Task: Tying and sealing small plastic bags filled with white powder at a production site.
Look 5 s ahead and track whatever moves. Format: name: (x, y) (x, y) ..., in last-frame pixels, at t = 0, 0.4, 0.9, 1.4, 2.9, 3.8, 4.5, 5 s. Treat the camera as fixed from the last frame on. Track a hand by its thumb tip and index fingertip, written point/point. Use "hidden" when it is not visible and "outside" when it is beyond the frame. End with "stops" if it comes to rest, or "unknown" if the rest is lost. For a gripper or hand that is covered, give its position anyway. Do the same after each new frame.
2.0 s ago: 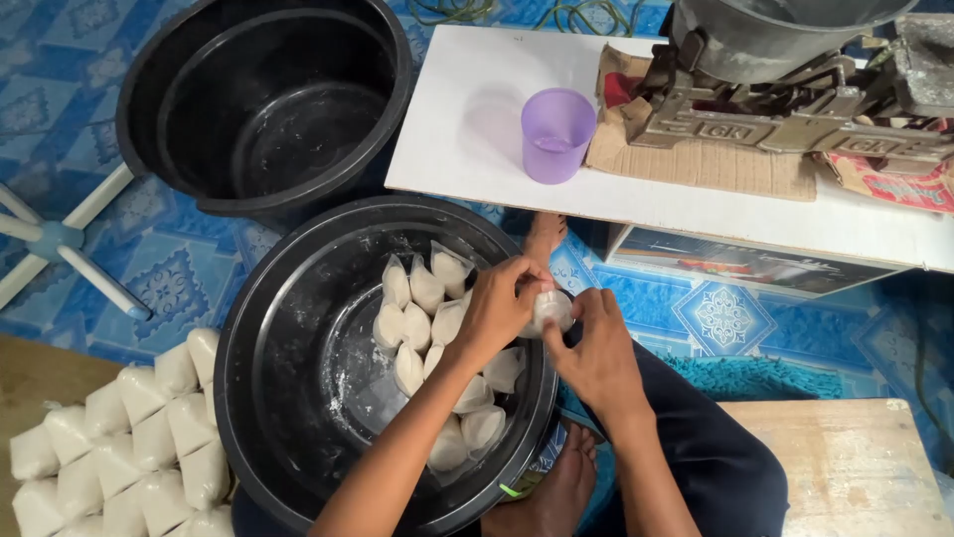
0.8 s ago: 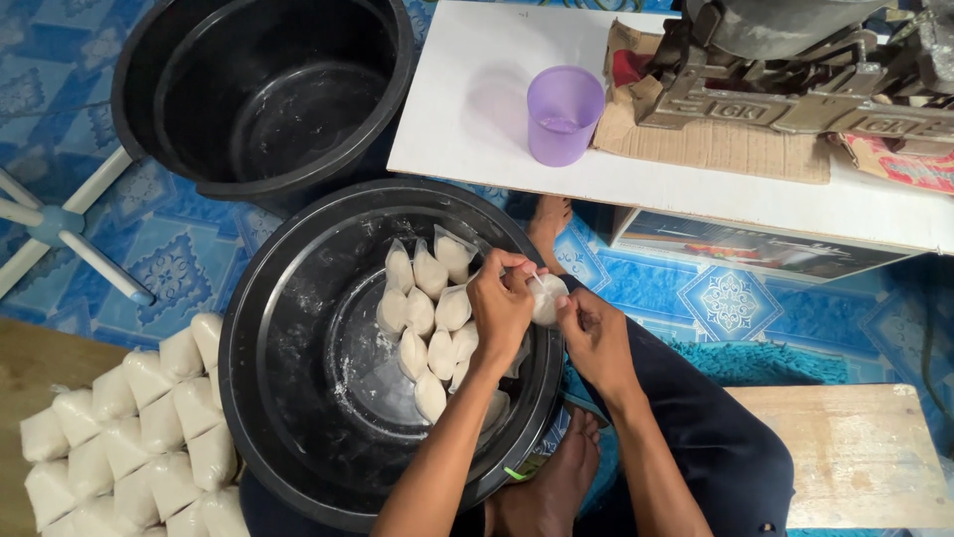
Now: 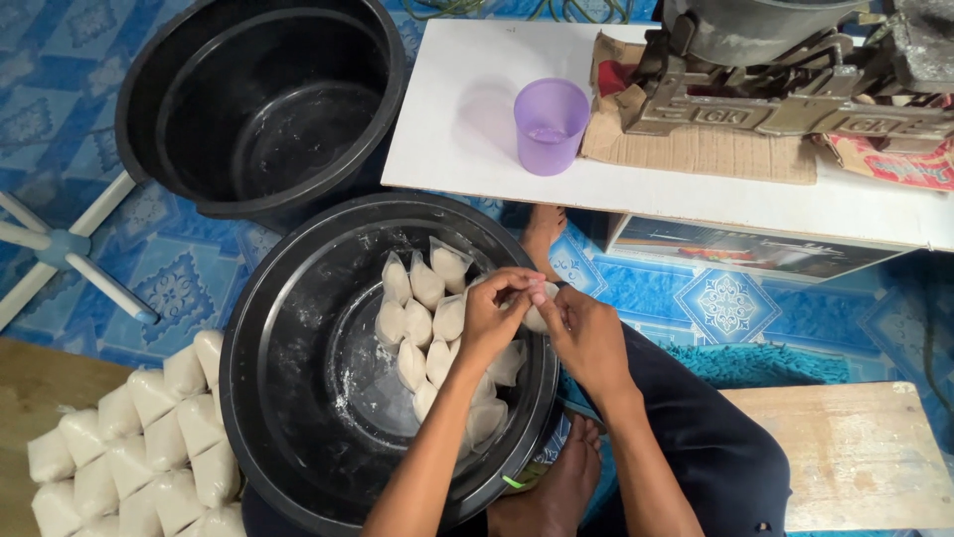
left hand: (542, 289)/(539, 288) (524, 286)/(524, 295) (549, 299)/(550, 299) (550, 297)/(547, 293) (556, 306)/(536, 243) (547, 293)/(555, 296) (545, 304)/(537, 302) (541, 308)/(531, 302)
right hand: (540, 301)/(557, 328) (548, 296)/(561, 336) (552, 284)/(567, 312) (548, 299)/(553, 288) (565, 300)/(562, 297) (557, 316)/(554, 307) stops

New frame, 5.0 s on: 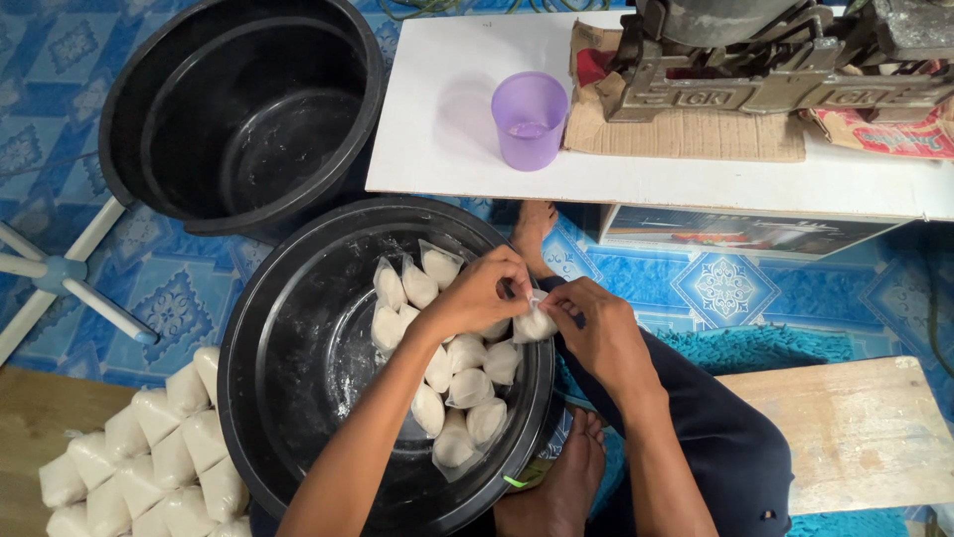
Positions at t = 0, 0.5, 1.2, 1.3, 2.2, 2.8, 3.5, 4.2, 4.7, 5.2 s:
small plastic bag of white powder: (534, 321) (536, 319) (532, 327) (532, 329) (539, 321) (534, 323) (535, 320) (534, 318) (529, 328) (454, 404)
left hand: (531, 307)/(522, 302) (522, 297)/(526, 290) (539, 299)/(535, 303) (537, 298)/(531, 304) (538, 311)/(529, 276) (531, 293)/(532, 302) (520, 288)/(526, 296) (534, 312)/(537, 288) (567, 354)/(534, 302) (482, 451)/(435, 384)
right hand: (547, 313)/(546, 306) (557, 313)/(553, 308) (550, 310)/(557, 321) (548, 307)/(553, 327) (562, 302)/(554, 319) (531, 304)/(549, 334) (545, 296)/(557, 330) (557, 289)/(546, 331) (573, 278)/(547, 318) (499, 404)/(458, 370)

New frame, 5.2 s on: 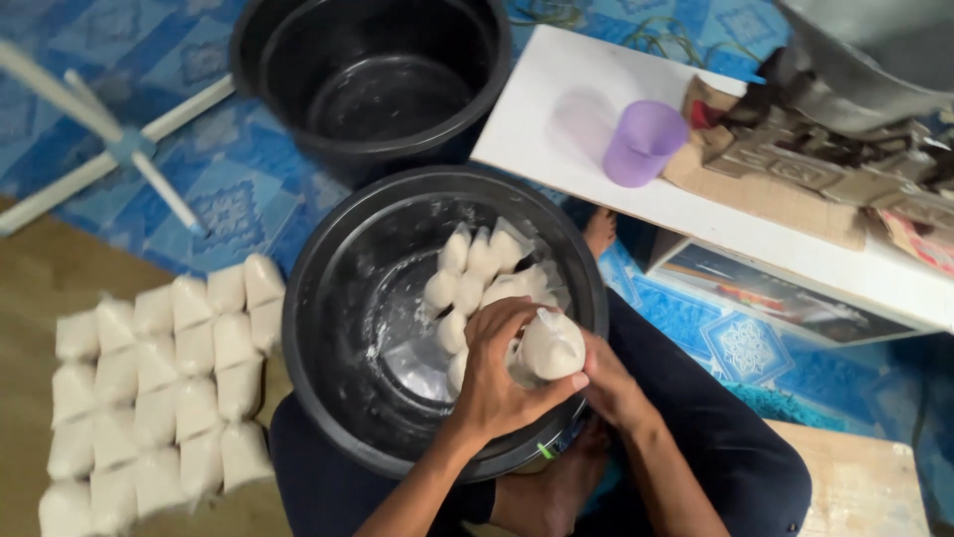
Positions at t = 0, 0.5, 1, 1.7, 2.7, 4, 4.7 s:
small plastic bag of white powder: (549, 346) (380, 422) (253, 430) (269, 403) (276, 377) (297, 370) (291, 373)
left hand: (585, 384)/(547, 320) (173, 483)/(146, 481) outside outside stops
right hand: (586, 358)/(539, 326) (372, 465)/(366, 414) (210, 470)/(235, 432) (231, 419)/(271, 413) (261, 396)/(280, 360) (283, 385)/(321, 362) (284, 378)/(297, 349)

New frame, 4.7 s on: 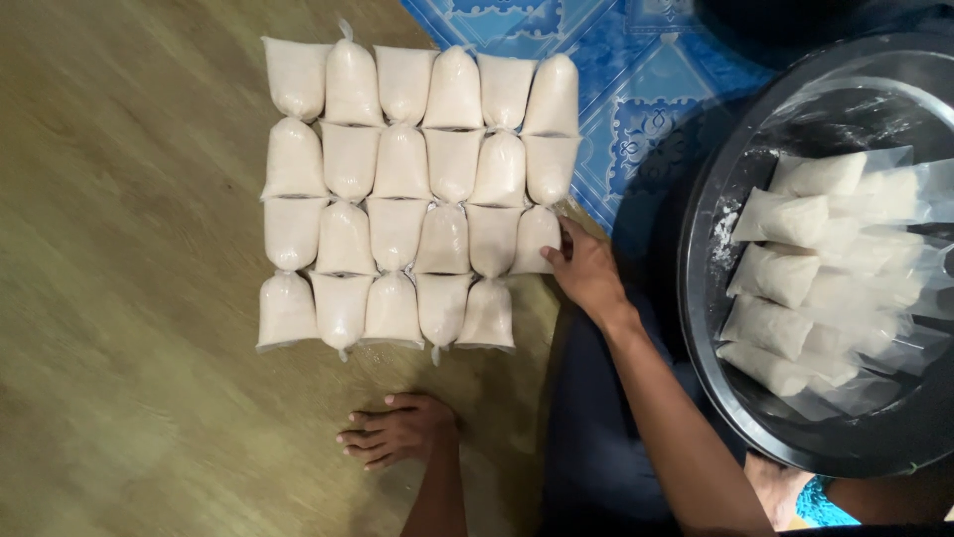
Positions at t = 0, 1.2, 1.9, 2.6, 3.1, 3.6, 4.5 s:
small plastic bag of white powder: (535, 240) (536, 239) (538, 237) (554, 253) stops
left hand: (384, 399)/(349, 419) (384, 400)/(349, 419) (386, 399)/(352, 418) (390, 403)/(356, 422) (422, 404)/(386, 419) (815, 361)/(847, 347) (864, 268)/(860, 260)
right hand: (544, 251)/(557, 217) (554, 208)/(585, 189) (564, 232)/(595, 194) (578, 340)/(568, 318) (881, 471)/(834, 436) (950, 444)/(911, 414) (920, 288)/(905, 258)

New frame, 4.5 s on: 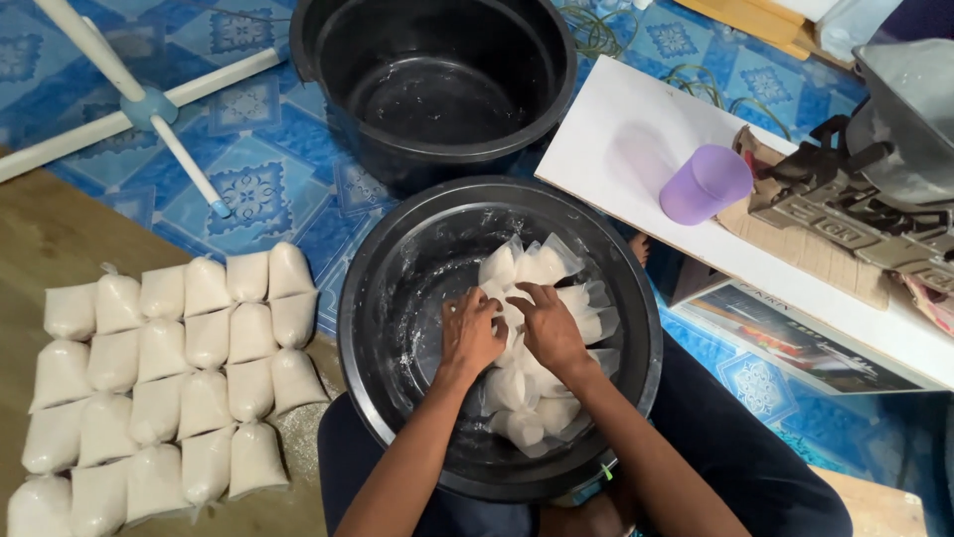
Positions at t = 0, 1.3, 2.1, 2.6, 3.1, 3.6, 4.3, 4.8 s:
small plastic bag of white powder: hidden (499, 282) (694, 386) (710, 363) (738, 358) (820, 361) (791, 338) (805, 345)
left hand: (500, 320)/(497, 315) (476, 282)/(481, 286) (661, 352)/(661, 351) (700, 368)/(670, 322) (736, 340)/(732, 335) (849, 313)/(831, 318) (796, 308)/(769, 309) (826, 316)/(814, 309)
right hand: (529, 321)/(510, 305) (528, 287)/(514, 275) (733, 374)/(736, 376) (734, 359)/(737, 359) (767, 339)/(775, 334) (846, 314)/(836, 311) (818, 303)/(813, 306) (856, 318)/(815, 306)

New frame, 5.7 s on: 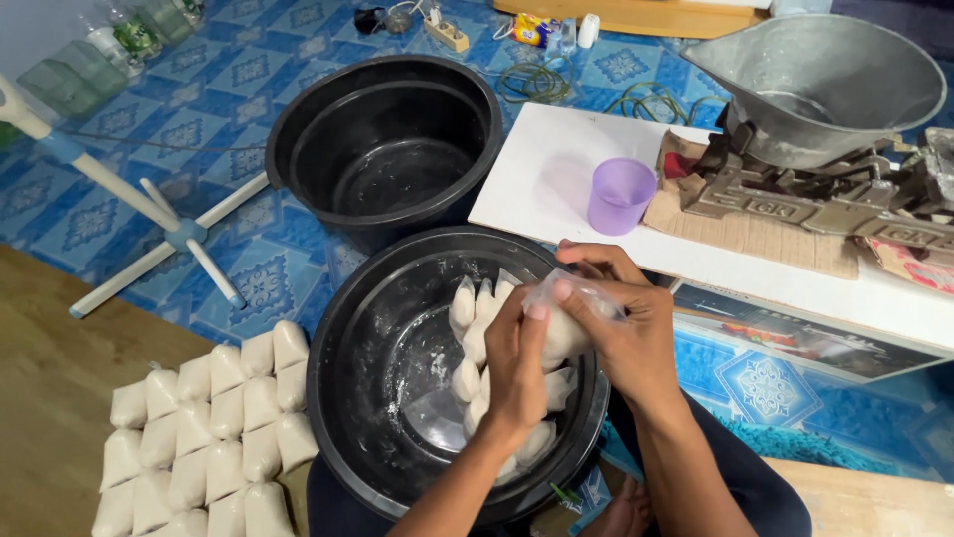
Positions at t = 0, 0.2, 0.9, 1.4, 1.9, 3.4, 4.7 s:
small plastic bag of white powder: (562, 321) (567, 322) (549, 312) (525, 327) (540, 323) (496, 287) (606, 286)
left hand: (542, 302)/(571, 289) (548, 295)/(574, 297) (537, 303)/(552, 290) (517, 315)/(528, 325) (576, 364)/(547, 308) (534, 312)/(503, 285) (569, 345)/(556, 329)
right hand: (552, 286)/(550, 287) (553, 285)/(550, 291) (546, 267)/(538, 276) (507, 288)/(505, 293) (533, 281)/(527, 289) (540, 346)/(539, 314) (601, 270)/(576, 266)

